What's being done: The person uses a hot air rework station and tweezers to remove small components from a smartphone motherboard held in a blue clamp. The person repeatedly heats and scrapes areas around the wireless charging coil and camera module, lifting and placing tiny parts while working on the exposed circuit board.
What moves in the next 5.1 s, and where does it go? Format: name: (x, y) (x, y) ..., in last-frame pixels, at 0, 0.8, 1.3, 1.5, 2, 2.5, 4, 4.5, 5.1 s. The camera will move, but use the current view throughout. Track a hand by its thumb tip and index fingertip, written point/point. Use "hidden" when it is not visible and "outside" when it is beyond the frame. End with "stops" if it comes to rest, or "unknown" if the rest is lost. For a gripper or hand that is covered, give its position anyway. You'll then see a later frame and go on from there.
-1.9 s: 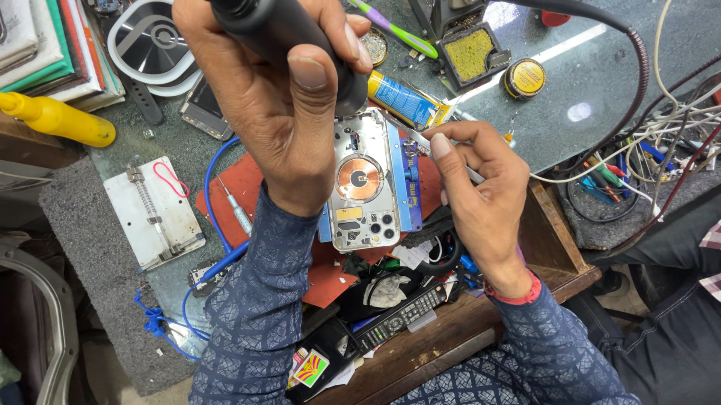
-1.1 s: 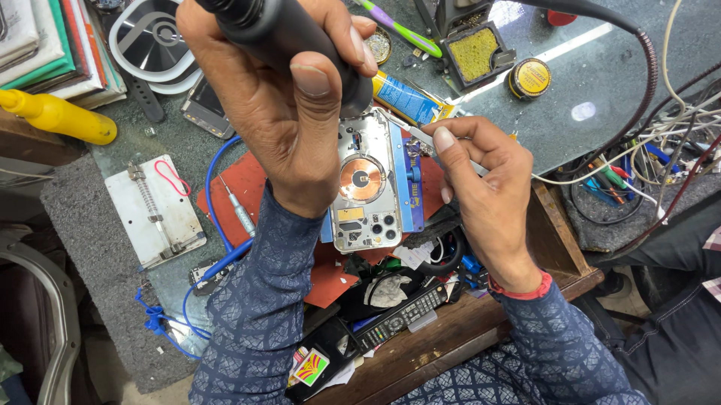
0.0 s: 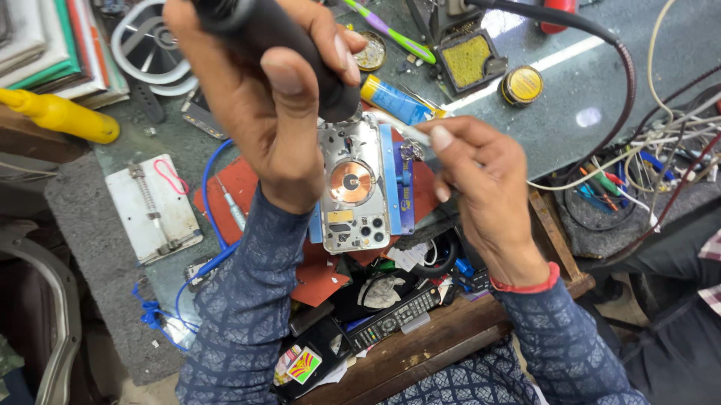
black hot air gun handle: (286, 47) (328, 22) (316, 32) (310, 32) stops
metal tweezers: (421, 137) (416, 144) (417, 146) (415, 144) (412, 145) (418, 142) (406, 146) (419, 122) (414, 129)
left hand: (285, 67)/outside outside/(341, 8) outside/(324, 5) outside/(319, 7) (247, 1)/(314, 11) (254, 4)/(315, 14) (235, 9)/(317, 10) (242, 9)/(315, 17) (241, 19)/(312, 17)
right hand: (439, 134)/(420, 133) (427, 147)/(419, 136) (428, 144)/(419, 137) (423, 143)/(415, 135) (423, 145)/(414, 136) (428, 140)/(419, 132) (424, 144)/(411, 141) (438, 130)/(428, 116) (430, 140)/(426, 123)

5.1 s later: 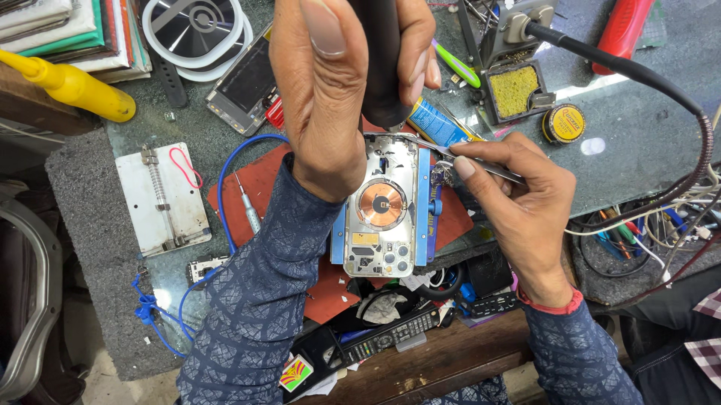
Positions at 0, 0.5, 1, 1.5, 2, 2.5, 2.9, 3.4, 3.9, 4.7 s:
black hot air gun handle: (382, 61) (382, 58) (381, 58) (375, 51) (377, 55) (366, 54) stops
metal tweezers: (446, 152) (442, 148) (439, 147) (450, 148) (447, 157) (467, 132) (437, 151) stops
left hand: (325, 38)/(383, 34) (324, 46)/(397, 14) (320, 46)/(389, 20) (310, 42)/(394, 19) (309, 43)/(389, 19) (291, 39)/(376, 24) (296, 38)/(365, 33) (298, 39)/(367, 35) (298, 38)/(365, 30) (297, 34)/(369, 28)
right hand: (461, 166)/(460, 147) (459, 159)/(456, 142) (455, 158)/(455, 139) (459, 162)/(465, 137) (459, 169)/(462, 147) (470, 153)/(473, 129) (453, 164)/(452, 143) stops

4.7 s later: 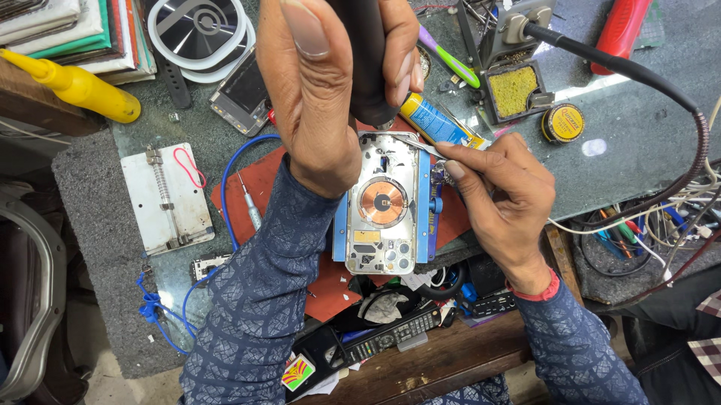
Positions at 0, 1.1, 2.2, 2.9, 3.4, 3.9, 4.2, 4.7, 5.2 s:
right hand: (449, 164)/(450, 143) (449, 161)/(451, 141) (439, 162)/(438, 144) (439, 160)/(439, 140) (444, 157)/(445, 135) (436, 162)/(436, 143) (441, 160)/(441, 143) (449, 159)/(453, 138) (433, 162)/(433, 144)

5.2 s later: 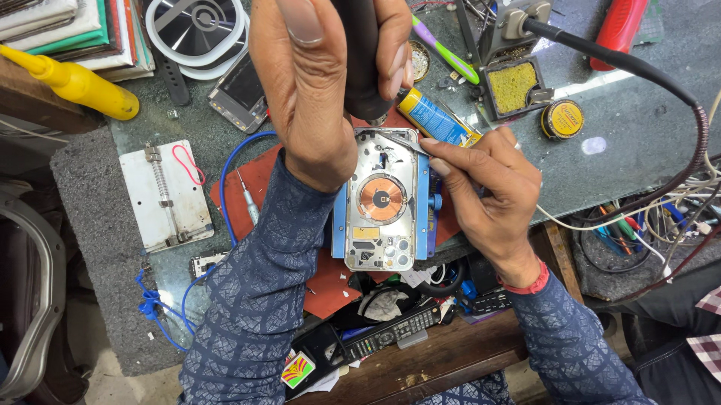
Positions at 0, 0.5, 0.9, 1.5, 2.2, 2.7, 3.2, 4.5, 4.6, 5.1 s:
black hot air gun handle: (362, 58) (360, 58) (361, 59) (354, 57) (345, 58) stops
metal tweezers: (419, 150) (419, 149) (418, 147) (419, 144) (416, 147) (416, 143) (418, 135) (414, 141) stops
left hand: (307, 30)/(359, 15) (307, 31)/(357, 14) (307, 29)/(360, 18) (296, 23)/(358, 27) (291, 21)/(341, 19) (293, 19)/(354, 24) (295, 25)/(356, 35) (290, 18)/(361, 43) (292, 18)/(360, 44) (289, 14)/(362, 54)
right hand: (432, 159)/(432, 140) (433, 159)/(431, 140) (433, 155)/(431, 137) (435, 156)/(433, 136) (434, 160)/(430, 141) (436, 154)/(432, 136) (441, 143)/(434, 123) (434, 151)/(428, 130) stops

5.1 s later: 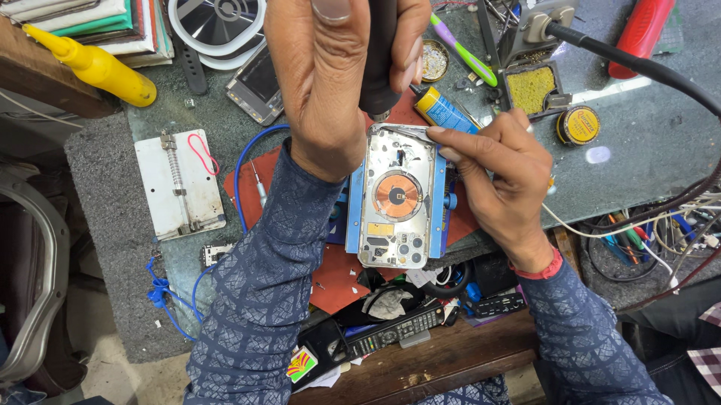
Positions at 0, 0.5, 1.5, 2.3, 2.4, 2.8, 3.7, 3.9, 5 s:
metal tweezers: (426, 139) (424, 145) (436, 124) (419, 147) (420, 147) (419, 150) (413, 151) (415, 151) (424, 140)
left hand: (331, 3)/(391, 49) outside/(389, 48) outside/(383, 37) outside/(388, 48) (337, 1)/(388, 46) (336, 1)/(383, 37) (329, 3)/(381, 36) (332, 0)/(380, 32) (338, 1)/(389, 45)
right hand: (445, 150)/(440, 131) (441, 154)/(438, 134) (450, 142)/(446, 121) (437, 155)/(432, 138) (437, 155)/(432, 138) (435, 156)/(433, 136) (429, 163)/(426, 143) (432, 165)/(429, 144) (444, 150)/(438, 132)

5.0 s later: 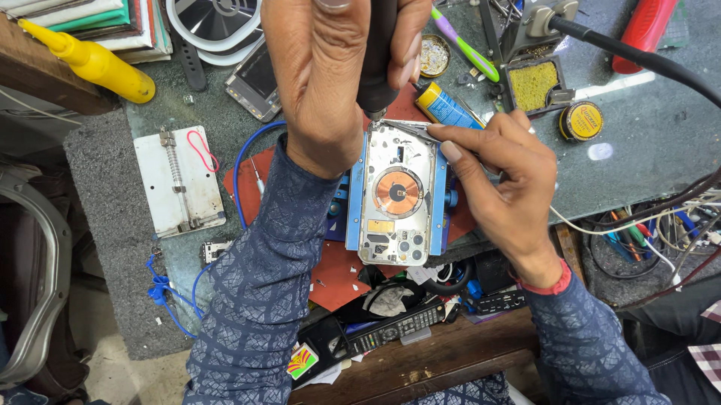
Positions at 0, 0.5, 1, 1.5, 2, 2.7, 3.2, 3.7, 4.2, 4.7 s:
metal tweezers: (425, 136) (426, 133) (421, 132) (423, 138) (423, 139) (425, 140) (428, 144) (414, 153) (418, 157) (486, 143)
right hand: (445, 146)/(439, 128) (448, 142)/(440, 122) (441, 141)/(433, 125) (442, 146)/(438, 128) (442, 148)/(437, 130) (443, 145)/(437, 129) (445, 154)/(441, 134) (427, 170)/(424, 146) (429, 182)/(429, 156) (491, 194)/(490, 157)

